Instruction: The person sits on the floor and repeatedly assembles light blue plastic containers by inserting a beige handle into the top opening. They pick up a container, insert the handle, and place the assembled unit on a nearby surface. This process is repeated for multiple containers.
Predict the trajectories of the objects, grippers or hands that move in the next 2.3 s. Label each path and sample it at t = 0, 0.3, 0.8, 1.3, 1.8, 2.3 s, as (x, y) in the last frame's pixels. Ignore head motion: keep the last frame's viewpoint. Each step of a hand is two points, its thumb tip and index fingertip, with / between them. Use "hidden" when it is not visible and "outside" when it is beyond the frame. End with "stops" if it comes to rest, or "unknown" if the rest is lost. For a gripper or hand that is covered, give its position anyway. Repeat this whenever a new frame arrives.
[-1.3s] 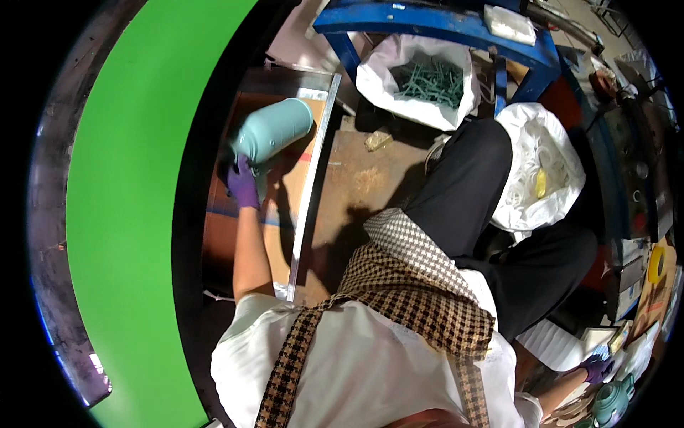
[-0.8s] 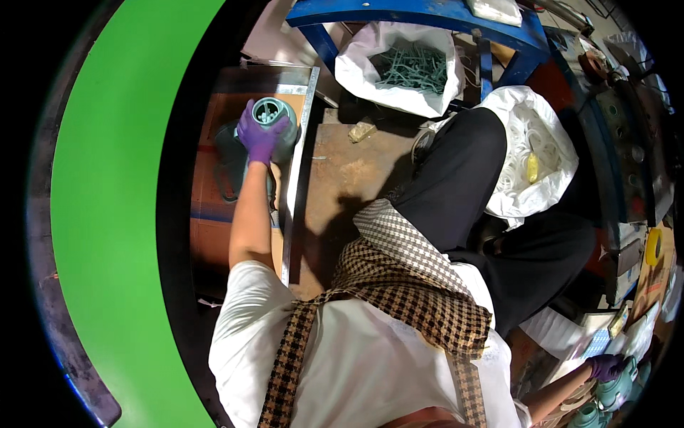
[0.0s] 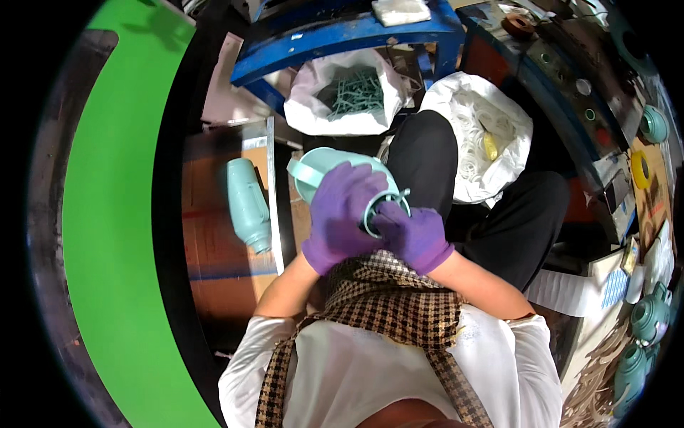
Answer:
light blue plastic jug with handle: (342, 184) (339, 179) (354, 170) (344, 171) (349, 164) (350, 155)
yellow-handled trimming knife: (489, 144) (489, 144) (488, 147) (498, 107) hidden hidden
left hand: (388, 220)/(386, 182) (402, 213)/(403, 187) (389, 212)/(379, 181) (386, 200)/(377, 157) (418, 191)/(417, 149) (436, 198)/(450, 162)
right hand: (383, 236)/(379, 225) (394, 236)/(388, 216) (484, 138)/(492, 138) (494, 117)/(497, 102) (452, 167)/(452, 157) (456, 190)/(464, 186)

